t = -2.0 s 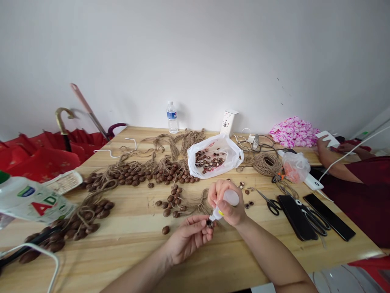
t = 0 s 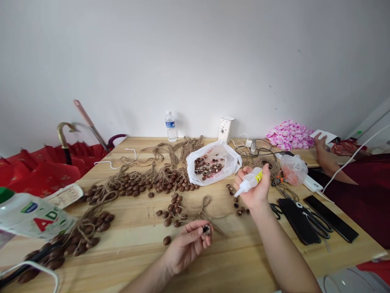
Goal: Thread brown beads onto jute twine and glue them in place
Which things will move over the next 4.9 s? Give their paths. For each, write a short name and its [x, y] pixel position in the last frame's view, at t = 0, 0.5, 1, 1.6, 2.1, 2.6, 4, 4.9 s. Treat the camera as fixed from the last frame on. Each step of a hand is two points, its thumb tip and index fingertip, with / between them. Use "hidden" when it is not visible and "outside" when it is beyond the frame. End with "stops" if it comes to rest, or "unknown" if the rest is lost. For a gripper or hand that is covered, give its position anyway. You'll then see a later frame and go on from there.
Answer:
small glue bottle with yellow label: [250, 181] [245, 184] [231, 189] [224, 197] stops
brown bead shell: [207, 230] [195, 218] [180, 202] [189, 207] [197, 211] [196, 211] [196, 215] [206, 228]
left hand: [204, 230]/[207, 223] [193, 217]/[196, 213] [178, 204]/[180, 201] [186, 207]/[188, 205] [193, 212]/[195, 207] [193, 212]/[194, 207] [194, 215]/[198, 210] [206, 226]/[209, 224]
right hand: [266, 163]/[247, 172] [250, 183]/[242, 187] [235, 191]/[230, 193] [221, 205]/[223, 195] [232, 207]/[228, 203] [212, 228]/[209, 231] [211, 220]/[208, 220] [215, 215]/[212, 217]

